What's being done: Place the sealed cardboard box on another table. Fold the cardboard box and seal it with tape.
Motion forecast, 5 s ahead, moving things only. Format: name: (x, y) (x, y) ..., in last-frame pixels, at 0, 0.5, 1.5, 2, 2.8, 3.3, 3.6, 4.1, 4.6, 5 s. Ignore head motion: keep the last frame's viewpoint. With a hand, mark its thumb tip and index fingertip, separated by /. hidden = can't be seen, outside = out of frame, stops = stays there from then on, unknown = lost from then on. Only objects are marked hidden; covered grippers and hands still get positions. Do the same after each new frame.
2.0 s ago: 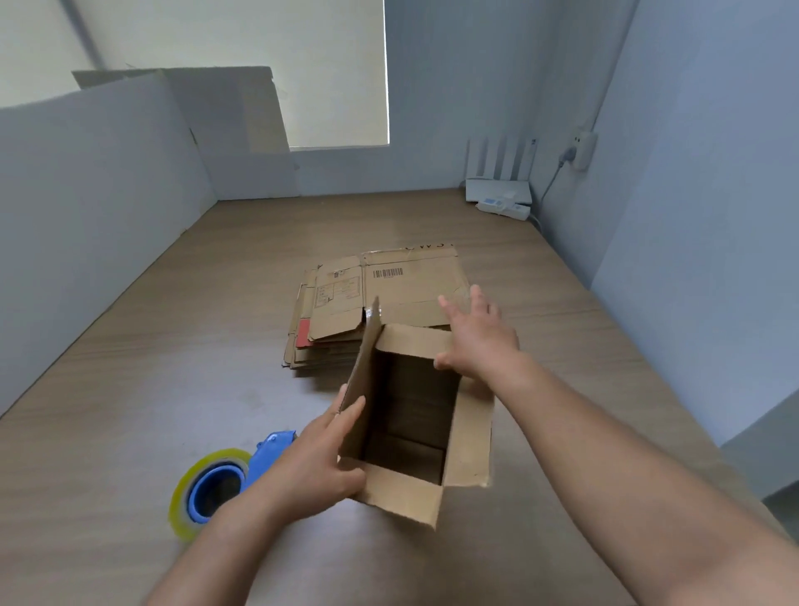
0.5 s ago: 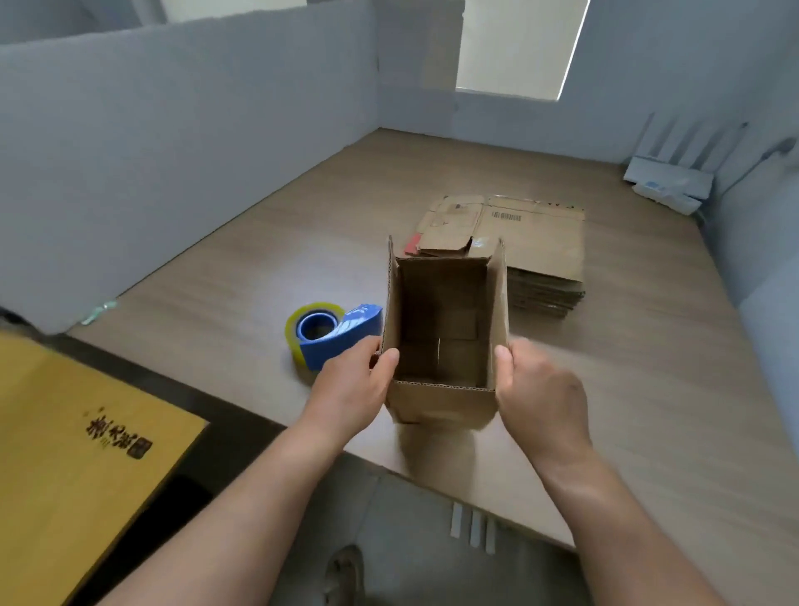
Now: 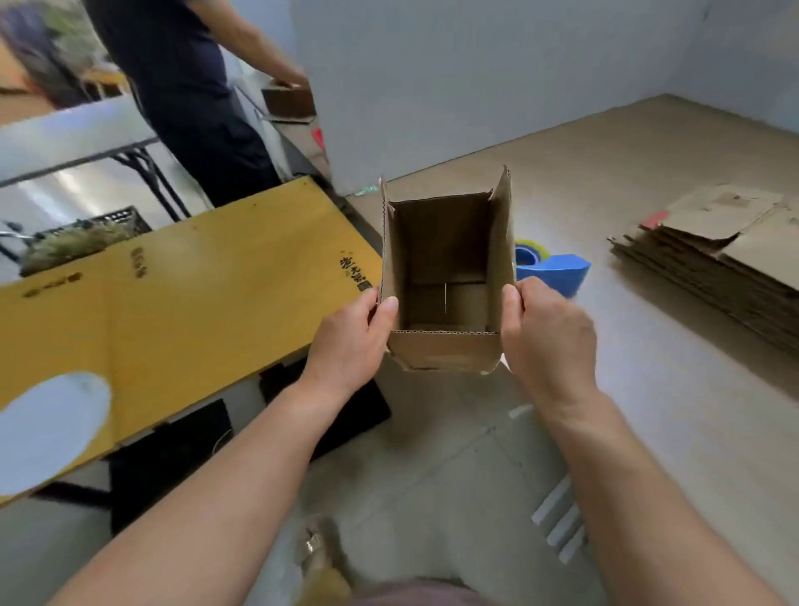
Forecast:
small open cardboard box: (447, 277) (108, 343) outside outside outside outside hidden hidden hidden hidden
left hand: (390, 295)/(378, 328) (5, 389)/outside outside outside outside outside (65, 423)/(91, 379) (295, 487)/(323, 429) (530, 349)/(547, 312) (630, 272)/(641, 238)
right hand: (512, 282)/(519, 305) (131, 325)/(163, 337) outside outside outside outside (82, 459)/(126, 425) (302, 546)/(358, 521) (565, 394)/(611, 383) (666, 332)/(702, 324)

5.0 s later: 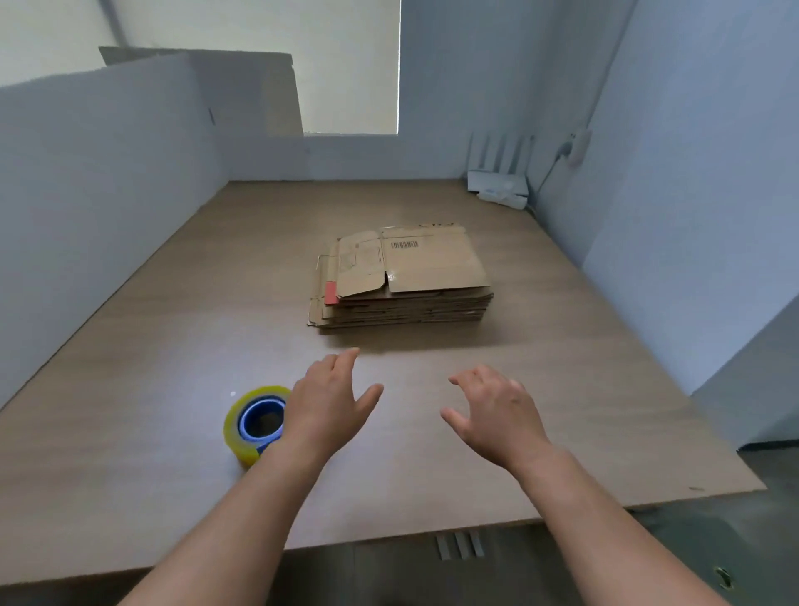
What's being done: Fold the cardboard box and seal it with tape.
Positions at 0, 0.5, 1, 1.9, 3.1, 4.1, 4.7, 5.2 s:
cardboard box with white label and black lettering: (412, 261) (412, 261) (414, 245) (432, 339) (436, 332) (421, 331) (423, 340) (441, 338)
left hand: (376, 376)/(353, 339) (385, 296)/(349, 265) (359, 273)/(352, 260) (373, 290)/(361, 303) (393, 313)/(367, 264) (372, 318)/(339, 270) (365, 302)/(342, 300) (375, 302)/(375, 300)
right hand: (442, 401)/(447, 370) (463, 303)/(488, 268) (458, 280)/(486, 244) (506, 283)/(511, 284) (483, 274)/(494, 281) (460, 303)/(475, 244) (470, 292)/(481, 282) (502, 298)/(496, 293)

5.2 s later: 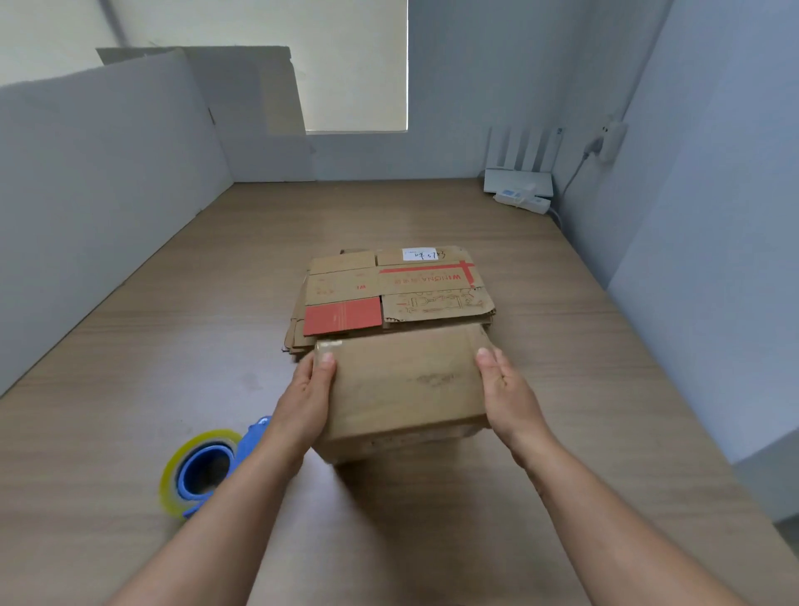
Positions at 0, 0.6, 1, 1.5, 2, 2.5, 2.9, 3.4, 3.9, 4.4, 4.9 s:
cardboard box with white label and black lettering: (402, 394) (406, 411) (400, 415) (399, 417) (401, 415) (399, 421) (399, 420) (416, 433) (409, 419) stops
blue tape dispenser with yellowish roll: (221, 467) (221, 467) (221, 467) (221, 467) (221, 467) (221, 467) (227, 454) (387, 378) (381, 371) (390, 364) (321, 364)
left hand: (324, 347)/(331, 341) (319, 350)/(329, 355) (323, 366)/(330, 367) (344, 370)/(325, 356) (371, 385)/(348, 348) (292, 407)/(258, 397) (268, 453)/(239, 466) (406, 405)/(375, 377) (397, 400)/(378, 373) (407, 384)/(391, 370) (376, 352)/(336, 362)
right hand: (483, 345)/(482, 332) (484, 358)/(478, 351) (466, 360)/(466, 369) (458, 365)/(474, 347) (452, 379)/(455, 351) (450, 385)/(454, 353) (451, 386)/(455, 353) (450, 385)/(456, 352) (434, 363)/(432, 341) (448, 357)/(455, 364) (456, 344)/(464, 356)

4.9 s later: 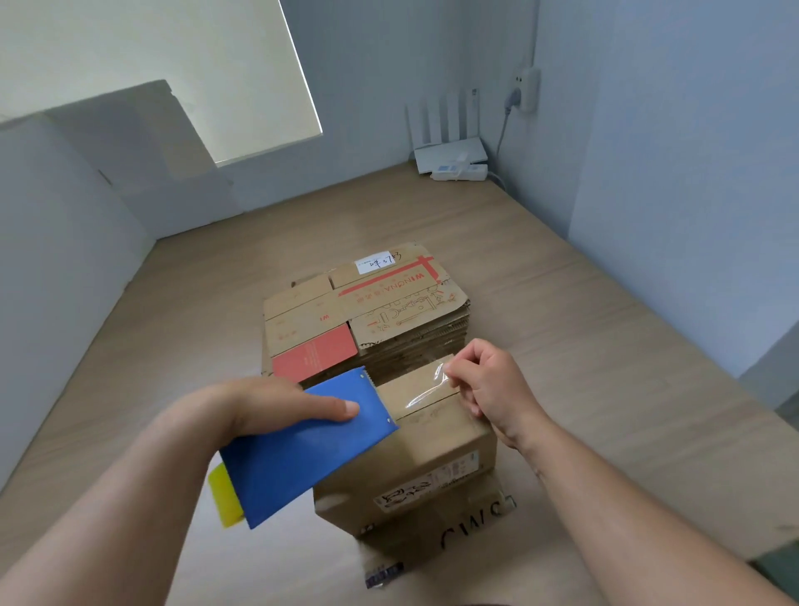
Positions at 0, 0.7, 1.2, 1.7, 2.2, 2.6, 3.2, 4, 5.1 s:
cardboard box with white label and black lettering: (415, 456) (423, 458) (408, 463) (400, 457) (406, 458) (408, 454) (409, 457) (410, 442) (392, 452)
blue tape dispenser with yellowish roll: (300, 447) (348, 418) (347, 421) (181, 512) (239, 504) (248, 484) (250, 493) stops
left hand: (358, 409)/(320, 426) (407, 396)/(359, 404) (413, 398)/(367, 405) (227, 479)/(210, 512) (262, 468)/(234, 487) (277, 475)/(248, 479) (332, 444)/(305, 416) (436, 511)/(368, 481) (287, 487)/(255, 495)
right hand: (441, 361)/(454, 372) (477, 372)/(492, 394) (460, 372)/(473, 395) (452, 376)/(466, 398) (455, 374)/(470, 398) (454, 373)/(468, 399) (451, 369)/(465, 390) (393, 482)/(408, 396) (424, 519)/(387, 429)

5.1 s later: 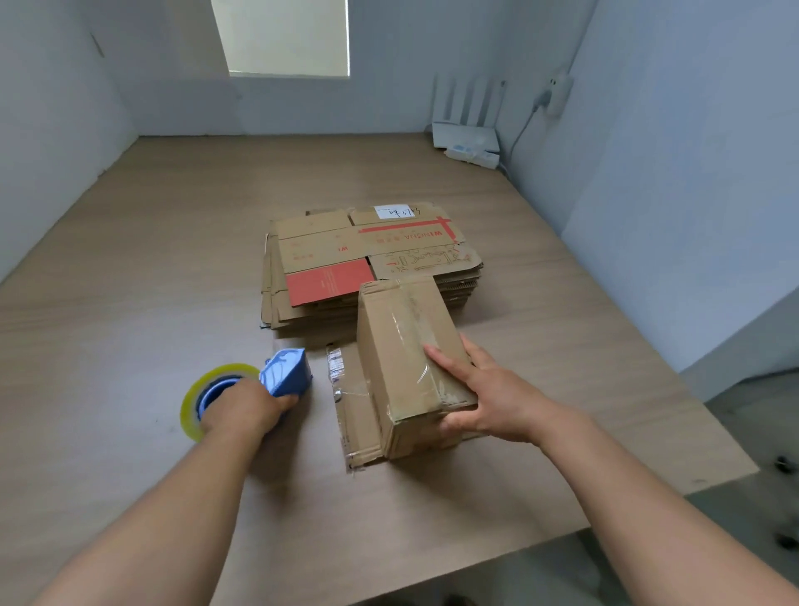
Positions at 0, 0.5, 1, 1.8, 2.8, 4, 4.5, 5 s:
blue tape dispenser with yellowish roll: (247, 394) (325, 381) (421, 421) (295, 457) (329, 443) (262, 456) (270, 468) (270, 468)
left hand: (290, 395)/(255, 397) (346, 389)/(322, 376) (425, 446)/(421, 399) (359, 428)/(297, 439) (376, 416)/(326, 432) (294, 454)/(260, 449) (413, 379)/(367, 362) (436, 407)/(388, 343)
right hand: (437, 428)/(423, 343) (448, 372)/(446, 313) (451, 353)/(426, 348) (498, 383)/(506, 399) (458, 375)/(462, 389) (458, 372)/(455, 382) (441, 363)/(457, 360) (445, 411)/(438, 336)

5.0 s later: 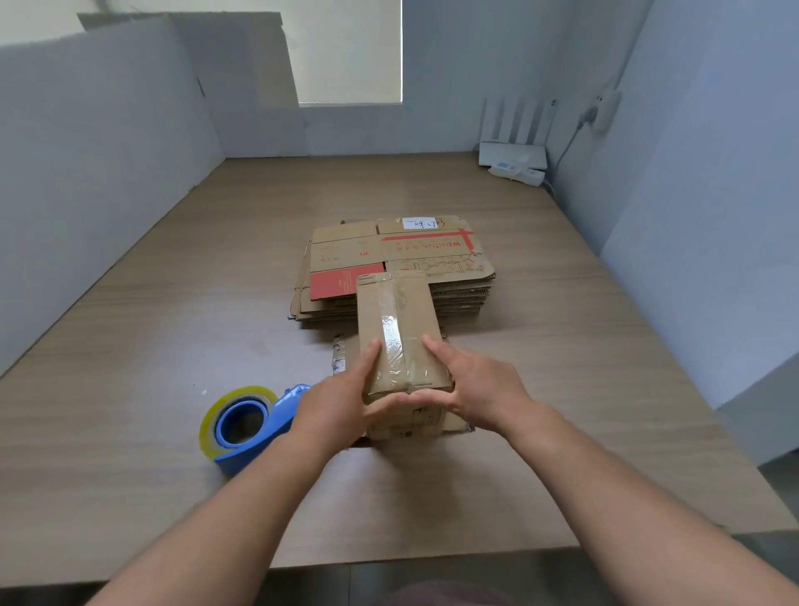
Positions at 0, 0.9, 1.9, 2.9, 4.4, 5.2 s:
cardboard box with white label and black lettering: (401, 356) (397, 360) (415, 344) (453, 378) (395, 352) (388, 345)
blue tape dispenser with yellowish roll: (253, 427) (253, 427) (253, 427) (253, 427) (260, 411) (317, 376)
left hand: (405, 394)/(376, 333) (371, 399)/(363, 350) (419, 401)/(410, 369) (419, 389)/(378, 353) (300, 416)/(266, 418) (330, 385)/(339, 365)
right hand: (410, 396)/(424, 332) (427, 396)/(418, 357) (429, 359)/(457, 321) (510, 321)/(536, 323) (403, 385)/(426, 321) (362, 350)/(360, 335)

